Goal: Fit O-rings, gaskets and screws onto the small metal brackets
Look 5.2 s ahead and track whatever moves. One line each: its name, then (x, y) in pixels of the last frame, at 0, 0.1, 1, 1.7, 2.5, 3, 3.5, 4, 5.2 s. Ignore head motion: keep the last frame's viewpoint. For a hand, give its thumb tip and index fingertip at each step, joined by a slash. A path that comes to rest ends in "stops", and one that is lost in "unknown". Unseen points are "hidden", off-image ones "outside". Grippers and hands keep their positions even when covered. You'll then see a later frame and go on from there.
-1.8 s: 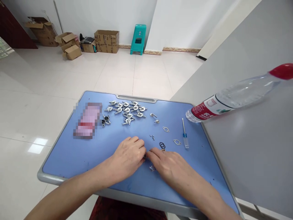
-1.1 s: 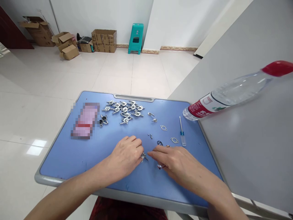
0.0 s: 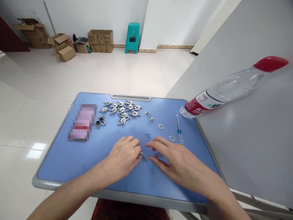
small screwdriver with clear and red handle: (158, 155) (160, 146) (154, 146) (153, 150) (152, 150) (153, 150) (153, 147) (151, 146) hidden
left hand: (139, 156)/(136, 157) (139, 157)/(137, 156) (137, 154)/(137, 155) (140, 154)/(137, 156) (138, 155)/(138, 155) (137, 155)/(137, 156) (136, 154)/(136, 155) (138, 158)/(140, 151) (141, 154)/(145, 150)
right hand: (155, 156)/(148, 153) (156, 152)/(150, 148) (150, 145)/(148, 152) (149, 150)/(147, 157) (156, 149)/(141, 143) (157, 153)/(142, 146) (147, 147)/(147, 148) (149, 146)/(151, 150) (155, 131)/(150, 133)

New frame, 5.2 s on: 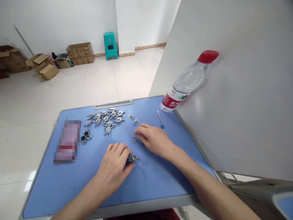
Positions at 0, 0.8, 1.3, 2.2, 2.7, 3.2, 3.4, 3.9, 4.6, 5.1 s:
small screwdriver with clear and red handle: hidden hidden (140, 135) (141, 159) (141, 167) (150, 148) (151, 143) (142, 150) stops
left hand: (130, 161)/(132, 156) (131, 160)/(132, 158) (131, 159)/(132, 158) (130, 159)/(131, 161) stops
right hand: (139, 134)/(136, 136) (137, 136)/(136, 138) (140, 135)/(137, 136) (142, 154)/(136, 158) (143, 157)/(135, 160) (146, 153)/(138, 150) (149, 142)/(145, 150) (139, 151)/(137, 156) (139, 153)/(136, 159) (138, 154)/(136, 159)

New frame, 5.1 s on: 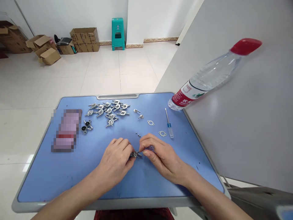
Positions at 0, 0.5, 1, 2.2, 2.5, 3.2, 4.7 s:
small screwdriver with clear and red handle: (148, 149) (141, 150) (142, 149) (144, 150) (142, 151) (142, 149) (147, 149)
right hand: (145, 151)/(141, 156) (144, 151)/(133, 141) (145, 150)/(135, 139) (146, 152)/(135, 142) (146, 151)/(135, 141) (143, 151)/(134, 144) (141, 149)/(146, 152)

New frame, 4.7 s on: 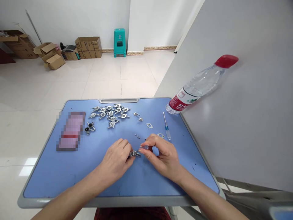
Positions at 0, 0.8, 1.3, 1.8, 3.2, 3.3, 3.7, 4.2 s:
small screwdriver with clear and red handle: (145, 147) (141, 146) (146, 149) (140, 149) (142, 149) (143, 148) (141, 154) hidden
right hand: (141, 147)/(144, 150) (142, 147)/(135, 145) (140, 148)/(140, 150) (143, 149)/(136, 146) (143, 148)/(137, 150) (143, 148)/(138, 149) (142, 153)/(137, 153) (137, 156)/(130, 156)

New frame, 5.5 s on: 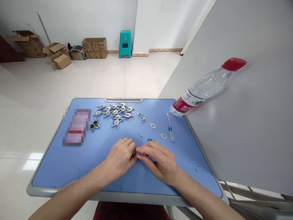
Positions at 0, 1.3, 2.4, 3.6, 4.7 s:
left hand: (134, 150)/(132, 157) (135, 150)/(134, 155) (132, 151)/(133, 155) (133, 152)/(136, 149) (133, 145)/(134, 145)
right hand: (141, 154)/(136, 151) (143, 151)/(135, 151) (142, 154)/(134, 153) (140, 153)/(131, 148) (140, 143)/(129, 138)

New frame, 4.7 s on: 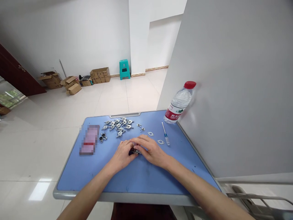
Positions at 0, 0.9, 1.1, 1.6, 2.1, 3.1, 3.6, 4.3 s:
silver metal bracket: (134, 151) (135, 151) (136, 151) (136, 151) (136, 150) (128, 132) stops
small screwdriver with clear and red handle: hidden (140, 143) (144, 140) (137, 145) (141, 143) (147, 132) (149, 132) (150, 131)
metal bracket with black center: (101, 139) (101, 139) (101, 139) (101, 139) (101, 139) (101, 139) (101, 138) (119, 148)
left hand: (136, 152)/(136, 151) (134, 151)/(135, 153) (134, 152)/(135, 153) (134, 152)/(136, 152) (134, 150)/(134, 152) (125, 133)/(129, 129) (99, 139)/(103, 133) (114, 150)/(119, 148)
right hand: (137, 145)/(129, 142) (138, 143)/(133, 140) (142, 140)/(138, 136) (140, 144)/(134, 144) (141, 141)/(138, 141) (149, 132)/(147, 130) stops

